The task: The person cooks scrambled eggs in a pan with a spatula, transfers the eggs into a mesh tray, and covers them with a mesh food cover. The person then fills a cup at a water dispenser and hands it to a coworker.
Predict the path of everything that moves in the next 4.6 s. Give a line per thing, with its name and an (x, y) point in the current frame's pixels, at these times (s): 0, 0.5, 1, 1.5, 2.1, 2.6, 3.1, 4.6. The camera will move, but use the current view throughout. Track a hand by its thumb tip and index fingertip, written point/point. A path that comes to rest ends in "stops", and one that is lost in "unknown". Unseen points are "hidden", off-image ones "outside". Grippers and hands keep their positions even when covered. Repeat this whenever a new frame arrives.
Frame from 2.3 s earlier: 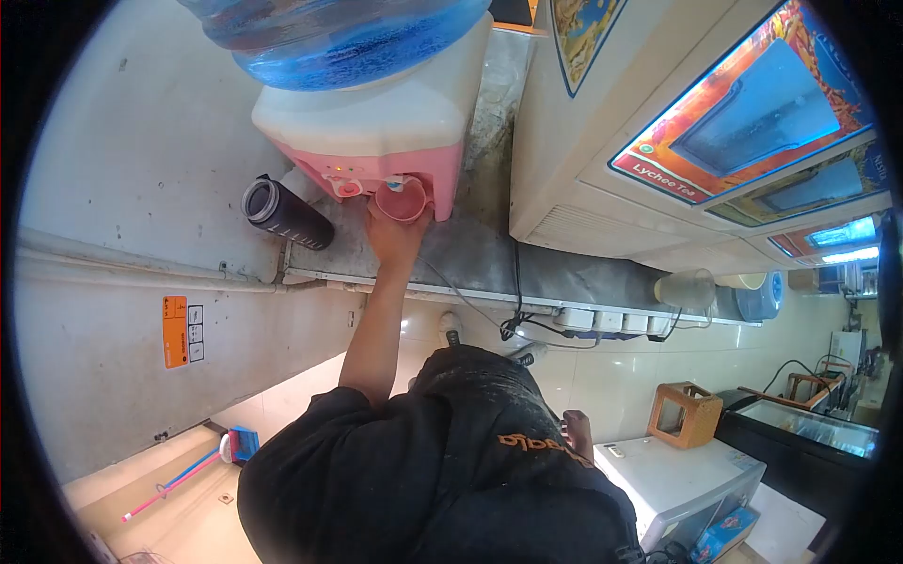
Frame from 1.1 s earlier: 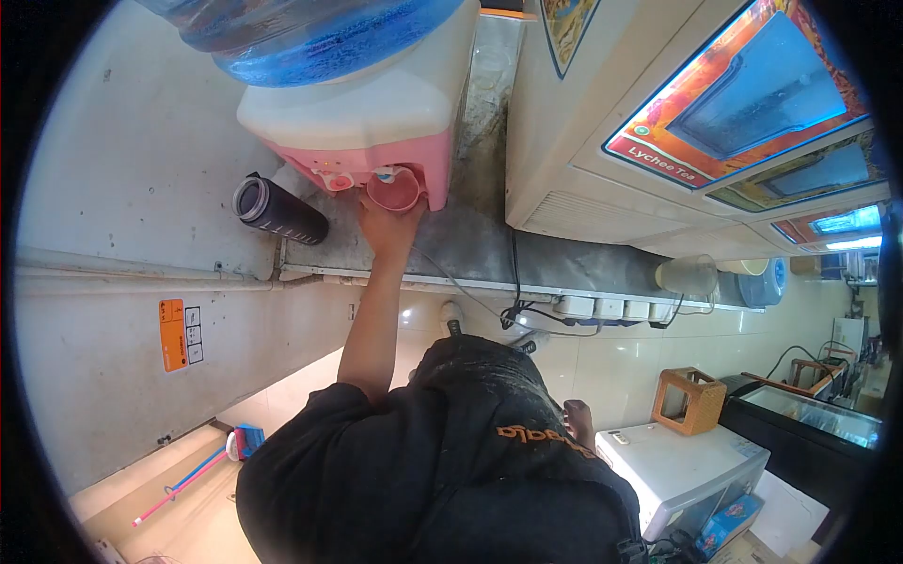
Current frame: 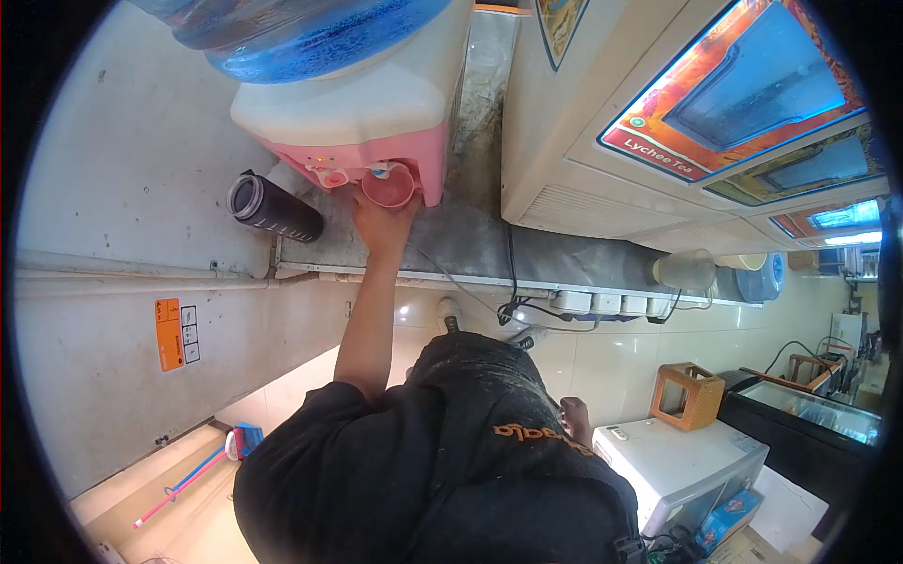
pink plastic cup: (388, 186) (387, 186) (388, 186) (384, 198) (441, 261) (648, 431) (737, 444) (770, 436)
left hand: (420, 194)/(367, 180) (420, 194)/(364, 178) (420, 192)/(364, 177) (415, 204)/(367, 191) (477, 276)/(416, 237) (626, 402)/(628, 356) (736, 466)/(725, 410) (762, 457)/(793, 386)
right hand: (561, 399)/(562, 400) (561, 399)/(561, 399) (561, 399)/(562, 399) (562, 396)/(563, 395) (595, 381)/(594, 383) (601, 383)/(600, 384) (604, 387)/(602, 390) (591, 399)/(589, 401)

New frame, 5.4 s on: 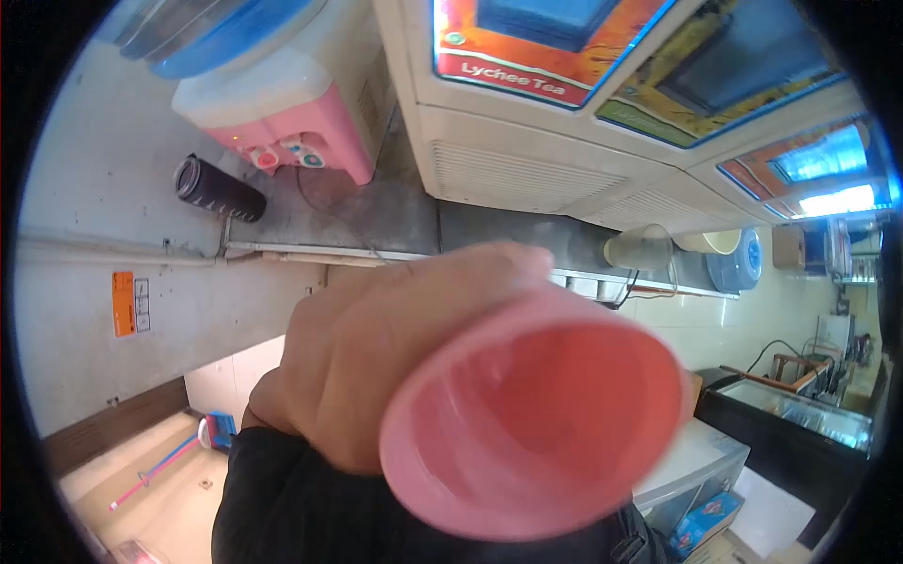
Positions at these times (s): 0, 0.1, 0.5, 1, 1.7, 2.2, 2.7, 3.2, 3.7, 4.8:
pink plastic cup: (533, 419) (453, 348) (309, 221) (304, 177) (307, 164) (308, 164) (308, 187) (396, 272) (744, 422) (841, 404)
left hand: (573, 358)/(502, 258) (496, 333)/(424, 226) (341, 236)/(301, 201) (327, 188)/(296, 166) (331, 173)/(299, 150) (332, 173)/(297, 148) (336, 196)/(304, 170) (428, 283)/(389, 249) (733, 441)/(756, 404) (837, 405)/(842, 391)
right hand: (553, 380)/(552, 382) (554, 382)/(553, 383) (554, 385)/(553, 386) (538, 405)/(536, 405) (519, 414)/(521, 417) (513, 424)/(515, 426) (524, 435)/(523, 438) (529, 475)/(525, 479) (592, 479)/(590, 480) (668, 457)/(664, 458)

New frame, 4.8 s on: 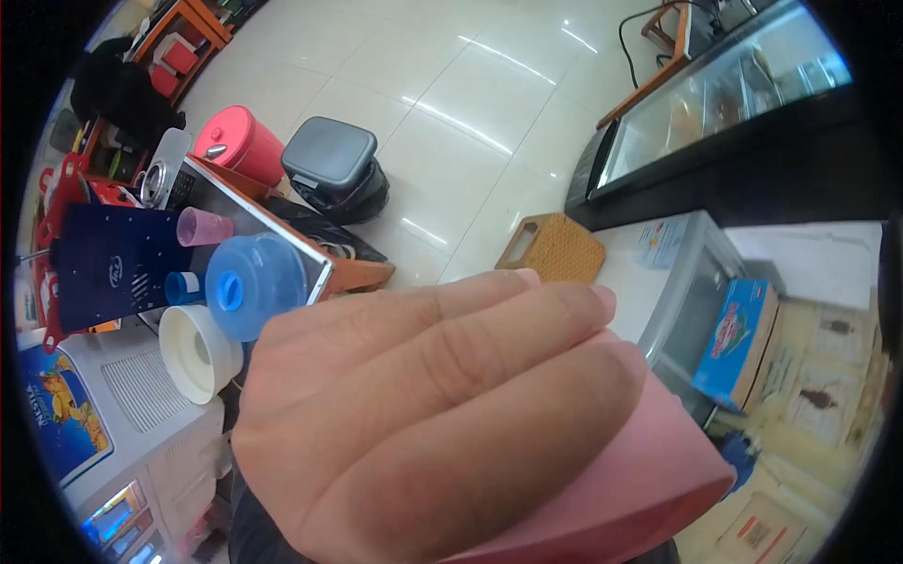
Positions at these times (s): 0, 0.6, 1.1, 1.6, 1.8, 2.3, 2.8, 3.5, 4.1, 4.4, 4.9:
pink plastic cup: (628, 458) outside outside hidden hidden hidden hidden (113, 42) (74, 113) (63, 140) (54, 158)
left hand: (616, 443)/(591, 307) outside outside unknown
right hand: (568, 386)/(565, 388) (598, 205)/(600, 210) (574, 130)/(577, 136) outside/(557, 2) outside outside outside (223, 25)/(230, 22) (159, 75)/(162, 74) (126, 105)/(128, 104) (133, 105)/(136, 104)

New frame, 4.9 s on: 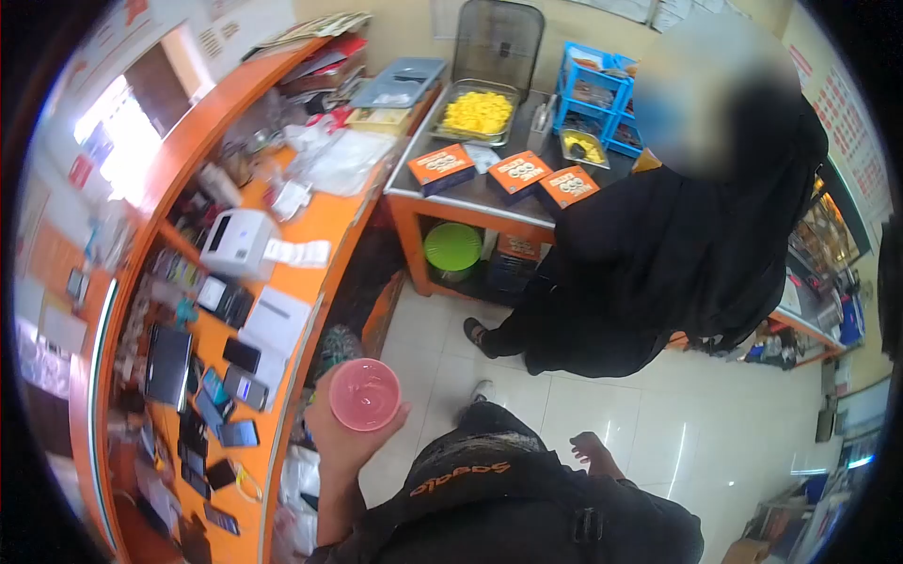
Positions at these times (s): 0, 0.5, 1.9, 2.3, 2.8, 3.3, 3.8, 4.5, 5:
pink plastic cup: (364, 395) (464, 111) (530, 38) (563, 50) (596, 72) (610, 80) (611, 74) (631, 79) (639, 52)
left hand: (404, 409)/(357, 368) (457, 182)/(434, 147) (543, 111)/(557, 95) (581, 114)/(594, 99) (613, 129)/(625, 116) (626, 138)/(637, 122) (629, 130)/(639, 117) (639, 133)/(650, 112) (538, 148)/(551, 139)
right hand: (569, 441)/(570, 447) (553, 376)/(550, 382) (422, 361)/(419, 366) (421, 358)/(419, 364) (414, 362)/(411, 369) (412, 361)/(410, 366) (412, 361)/(409, 368) (409, 364)/(407, 370) (417, 369)/(415, 374)

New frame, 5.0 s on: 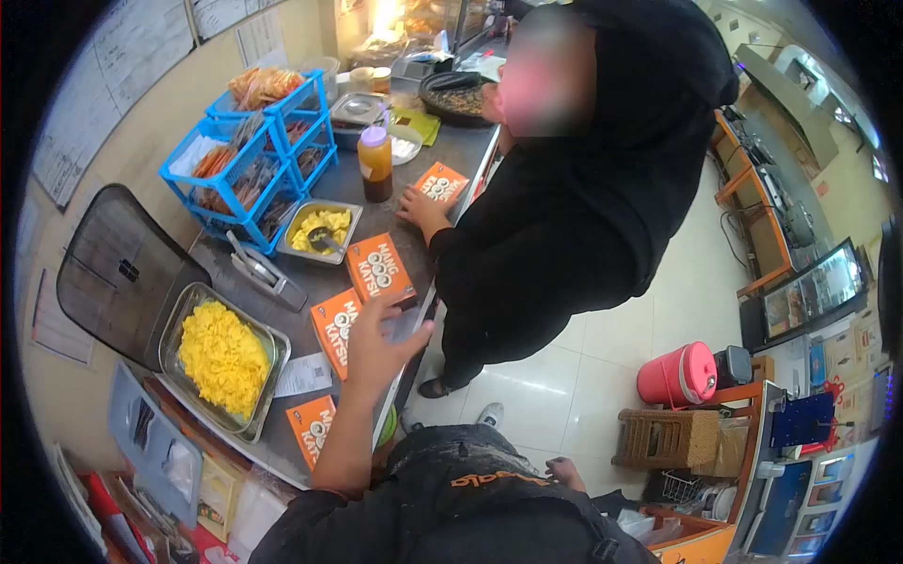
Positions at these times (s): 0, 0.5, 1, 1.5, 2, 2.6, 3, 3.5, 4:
left hand: (429, 329)/(401, 299) (423, 387)/(401, 359) (420, 384)/(399, 360) (408, 382)/(388, 358) (408, 382)/(387, 359) (412, 382)/(392, 361) (417, 385)/(397, 363) stops
right hand: (545, 462)/(546, 464) (546, 446)/(548, 448) (546, 448)/(547, 449) (539, 440)/(542, 442) stops

